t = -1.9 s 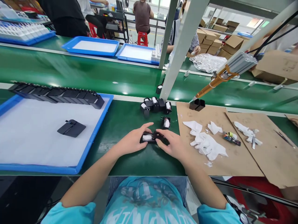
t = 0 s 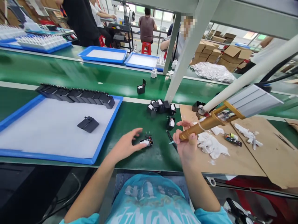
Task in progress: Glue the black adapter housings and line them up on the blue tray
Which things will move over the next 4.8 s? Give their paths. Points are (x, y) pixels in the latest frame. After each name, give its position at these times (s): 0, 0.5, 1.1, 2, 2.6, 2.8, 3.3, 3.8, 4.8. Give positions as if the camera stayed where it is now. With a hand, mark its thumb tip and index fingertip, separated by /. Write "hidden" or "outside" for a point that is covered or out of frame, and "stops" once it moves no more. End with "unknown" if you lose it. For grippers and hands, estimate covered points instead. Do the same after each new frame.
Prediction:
black adapter housing with white insert: (146, 142) (146, 142) (146, 142) (145, 149) (145, 150) (146, 149) (150, 150) (149, 144) (150, 140)
black adapter housing with white insert: (141, 88) (136, 84) (141, 117) (140, 122) stops
gold and silver glue dispenser: (213, 120) (221, 121) (226, 125) (204, 117) (203, 118) (202, 116) (201, 118) (202, 117) (207, 84)
left hand: (145, 141)/(143, 129) (138, 90)/(133, 84) (138, 121)/(137, 115) (150, 151)/(145, 146) (150, 153)/(144, 147) (151, 151)/(146, 146) (155, 151)/(152, 144) (153, 146)/(149, 140) (155, 143)/(150, 135)
right hand: (193, 132)/(183, 122) (203, 137)/(191, 124) (205, 140)/(194, 128) (183, 134)/(172, 122) (184, 135)/(174, 127) (182, 135)/(174, 125) (180, 136)/(170, 126) (186, 136)/(177, 124) (174, 143)/(175, 142)

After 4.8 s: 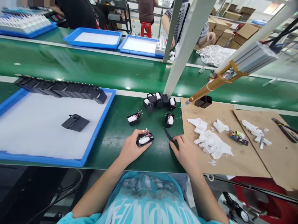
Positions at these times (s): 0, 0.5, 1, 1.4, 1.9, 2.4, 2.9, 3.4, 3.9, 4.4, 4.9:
black adapter housing with white insert: (145, 139) (147, 142) (148, 143) (148, 145) (148, 145) (148, 145) (148, 145) (148, 145) (149, 145) (148, 145) (146, 144)
black tweezers: (169, 137) (175, 151) (166, 154) (167, 155) (166, 156) (167, 157) (166, 158) (166, 158) (168, 159) (168, 157) (181, 143)
left hand: (150, 142)/(145, 134) (151, 146)/(148, 137) (152, 148)/(149, 139) (152, 149)/(149, 140) (152, 150)/(149, 140) (152, 149)/(149, 141) (152, 149)/(148, 141) (152, 150)/(148, 141) (151, 150)/(149, 140) (152, 150)/(149, 141) (152, 149)/(150, 134)
right hand: (172, 142)/(174, 140) (163, 152)/(166, 150) (151, 151)/(151, 151) (153, 152)/(152, 154) (151, 154)/(151, 156) (151, 154)/(151, 155) (151, 154)/(151, 155) (151, 155)/(151, 156) (153, 156)/(152, 157) (154, 154)/(154, 155) (173, 141)/(176, 131)

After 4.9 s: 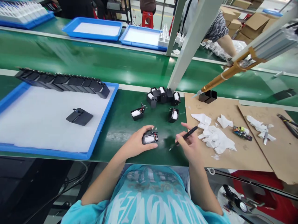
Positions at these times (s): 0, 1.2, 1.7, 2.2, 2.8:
black adapter housing with white insert: (150, 138) (158, 143) (158, 139) (148, 144) (77, 120)
left hand: (157, 143)/(154, 129) (158, 142)/(159, 139) (158, 144)/(161, 139) (149, 142)/(148, 135) (93, 120)/(88, 111)

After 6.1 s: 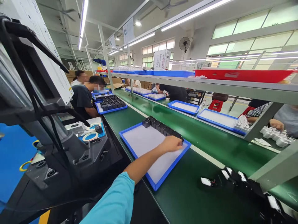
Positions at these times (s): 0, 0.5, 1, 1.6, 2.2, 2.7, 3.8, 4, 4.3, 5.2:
black adapter housing with white insert: (207, 182) (207, 182) (207, 182) (210, 196) (204, 200) (208, 213) (215, 215) (215, 215) (204, 207) (207, 209)

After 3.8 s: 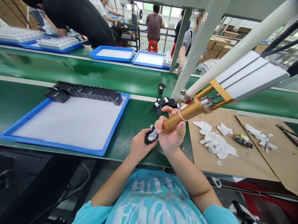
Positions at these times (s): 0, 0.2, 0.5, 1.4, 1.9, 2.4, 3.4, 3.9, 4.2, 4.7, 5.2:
black adapter housing with white insert: (152, 136) (152, 136) (147, 136) (148, 136) (150, 140) (150, 134) (75, 98) (71, 97) stops
black adapter housing with white insert: (161, 88) (161, 88) (161, 88) (161, 88) (161, 88) (161, 88) (161, 88) (161, 88) (106, 60) (140, 124) (144, 139)
gold and silver glue dispenser: (197, 107) (197, 107) (205, 106) (219, 112) (220, 111) (222, 111) (208, 114) (202, 114) (207, 111) (219, 104) (223, 112)
left hand: (156, 139)/(151, 131) (156, 139)/(152, 130) (150, 138)/(149, 129) (151, 135)/(154, 131) (153, 140)/(155, 136) (152, 139)/(157, 130) (78, 100)/(66, 87) (99, 78)/(90, 69) (116, 81)/(106, 75) (140, 125)/(145, 113) (148, 139)/(147, 130)
right hand: (183, 121)/(171, 114) (186, 122)/(175, 112) (197, 121)/(184, 110) (206, 125)/(198, 118) (205, 124)/(199, 119) (206, 124)/(200, 117) unknown

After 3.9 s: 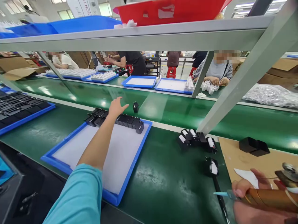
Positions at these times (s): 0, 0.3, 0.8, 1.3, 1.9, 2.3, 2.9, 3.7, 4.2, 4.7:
black adapter housing with white insert: (136, 108) (133, 105) (168, 164) (174, 193) (176, 196) (180, 198) (177, 200) (174, 201) (171, 193) (177, 200)
gold and silver glue dispenser: (286, 199) outside outside outside outside outside outside outside outside outside
left hand: (127, 105)/(121, 98) (140, 107)/(133, 102) (165, 170)/(171, 153) (175, 193)/(173, 175) (182, 199)/(175, 193) (185, 195)/(183, 187) (185, 203)/(183, 198) (181, 218)/(183, 191) (176, 199)/(170, 185) (185, 208)/(177, 196)

